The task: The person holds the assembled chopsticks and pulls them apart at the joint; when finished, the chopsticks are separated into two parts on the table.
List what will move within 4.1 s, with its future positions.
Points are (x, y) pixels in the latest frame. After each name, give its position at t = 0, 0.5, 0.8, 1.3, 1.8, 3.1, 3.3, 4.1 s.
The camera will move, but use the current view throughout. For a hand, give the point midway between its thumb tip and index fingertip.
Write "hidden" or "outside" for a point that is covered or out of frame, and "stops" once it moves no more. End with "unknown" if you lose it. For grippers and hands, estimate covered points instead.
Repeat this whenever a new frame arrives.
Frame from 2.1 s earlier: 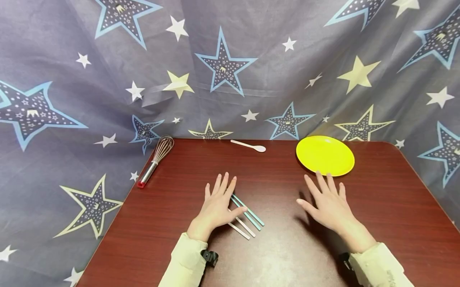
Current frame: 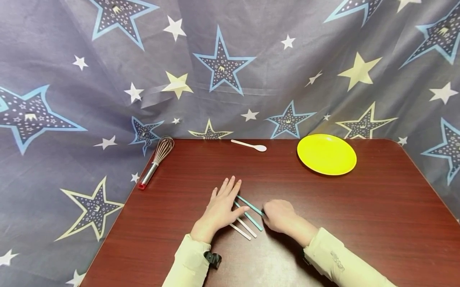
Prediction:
blue chopstick handle half: (258, 211) (269, 206) (275, 204) (288, 204) (295, 206) (285, 211) (285, 212) (301, 202)
blue chopstick tip half: (243, 200) (251, 196) (255, 197) (266, 200) (274, 204) (283, 211) (283, 212) (277, 198)
left hand: (240, 193) (242, 193) (248, 194) (256, 198) (263, 202) (277, 211) (277, 211) (269, 199)
right hand: (262, 215) (272, 207) (278, 206) (291, 204) (287, 208) (285, 215) (285, 215) (297, 203)

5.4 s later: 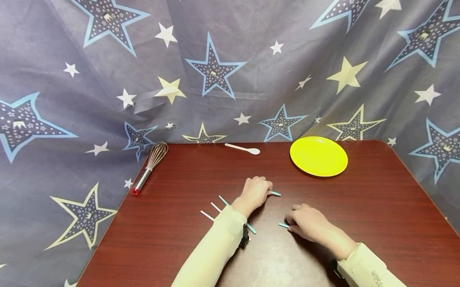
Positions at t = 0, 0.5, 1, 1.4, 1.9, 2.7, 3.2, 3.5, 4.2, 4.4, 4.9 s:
blue chopstick handle half: (252, 229) (252, 229) (252, 229) (252, 229) (252, 229) (252, 229) (244, 222) (246, 219) (251, 213) (256, 210) (266, 208)
blue chopstick tip half: (224, 201) (224, 201) hidden hidden hidden hidden hidden hidden (240, 204) (244, 203) (251, 205)
left hand: (265, 193) (260, 191) (246, 194) (240, 201) (238, 204) (238, 205) (238, 205) (238, 206) (237, 201) (238, 201) (244, 203)
right hand: (286, 227) (283, 226) (274, 220) (262, 217) (250, 218) (250, 222) (247, 224) (250, 223) (256, 216) (260, 212) (270, 207)

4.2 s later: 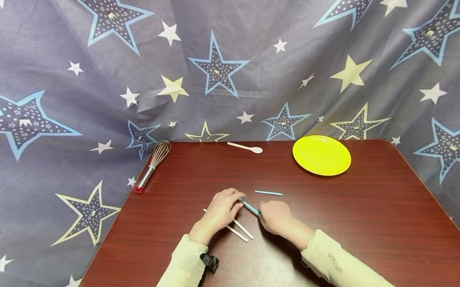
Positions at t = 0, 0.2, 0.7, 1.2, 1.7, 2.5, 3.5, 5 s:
blue chopstick handle half: (254, 211) (260, 208) (270, 206) (276, 204) (276, 206) (277, 208) (277, 208) (297, 209)
blue chopstick tip half: (244, 203) (247, 202) (255, 204) (264, 204) (272, 206) (273, 208) (273, 208) (266, 195)
left hand: (240, 199) (241, 200) (247, 202) (257, 203) (268, 207) (269, 209) (267, 210) (257, 196)
right hand: (259, 215) (263, 211) (272, 206) (277, 203) (274, 209) (277, 211) (278, 210) (298, 211)

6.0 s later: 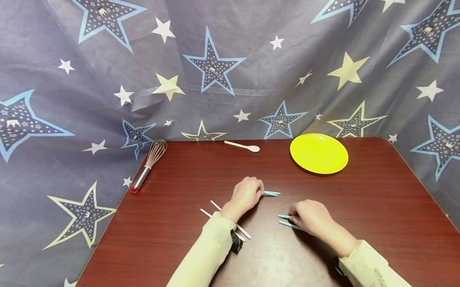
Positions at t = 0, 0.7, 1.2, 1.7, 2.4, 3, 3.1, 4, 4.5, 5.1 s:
left hand: (258, 193) (258, 192) (258, 192) (258, 192) (258, 192) (257, 191) (257, 191) (240, 201) (234, 209) (229, 213)
right hand: (289, 218) (288, 219) (290, 220) (290, 220) (290, 222) (290, 221) (290, 221) (279, 215) (270, 215) (256, 215)

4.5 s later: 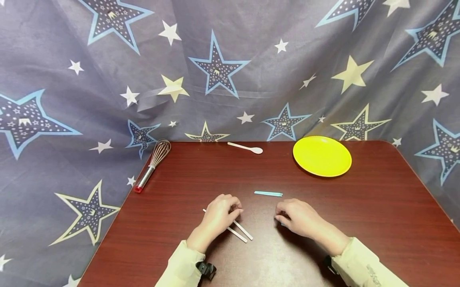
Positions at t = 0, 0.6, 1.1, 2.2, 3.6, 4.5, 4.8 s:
pale pink chopstick handle half: (243, 230) (243, 230) (243, 230) (239, 227) (250, 217) (268, 209) (269, 209)
pale pink chopstick tip half: hidden hidden hidden (228, 215) (236, 211) (251, 207) (257, 208)
left hand: (237, 210) (232, 213) (228, 216) (225, 217) (229, 208) (243, 209) (249, 210)
right hand: (273, 217) (258, 217) (248, 221) (244, 231) (255, 218) (271, 210) (268, 212)

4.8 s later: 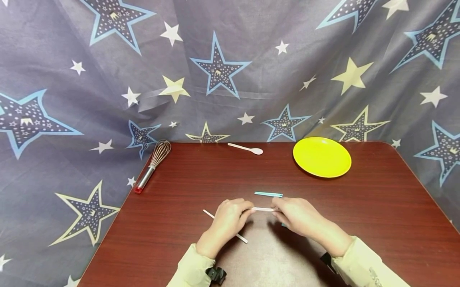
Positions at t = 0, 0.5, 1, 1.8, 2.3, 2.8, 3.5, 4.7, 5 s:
pale pink chopstick handle half: (270, 210) (271, 210) (274, 212) (275, 212) (280, 209) (290, 202) (294, 210) (290, 218) (289, 218)
pale pink chopstick tip half: (258, 209) (264, 210) (270, 212) (271, 212) (270, 210) (264, 202) (265, 200) (274, 198) (276, 198)
left hand: (250, 210) (259, 210) (266, 213) (268, 212) (265, 209) (256, 204) (256, 200) (262, 197) (264, 197)
right hand: (269, 212) (270, 213) (272, 216) (273, 215) (274, 210) (284, 203) (295, 213) (292, 218) (291, 219)

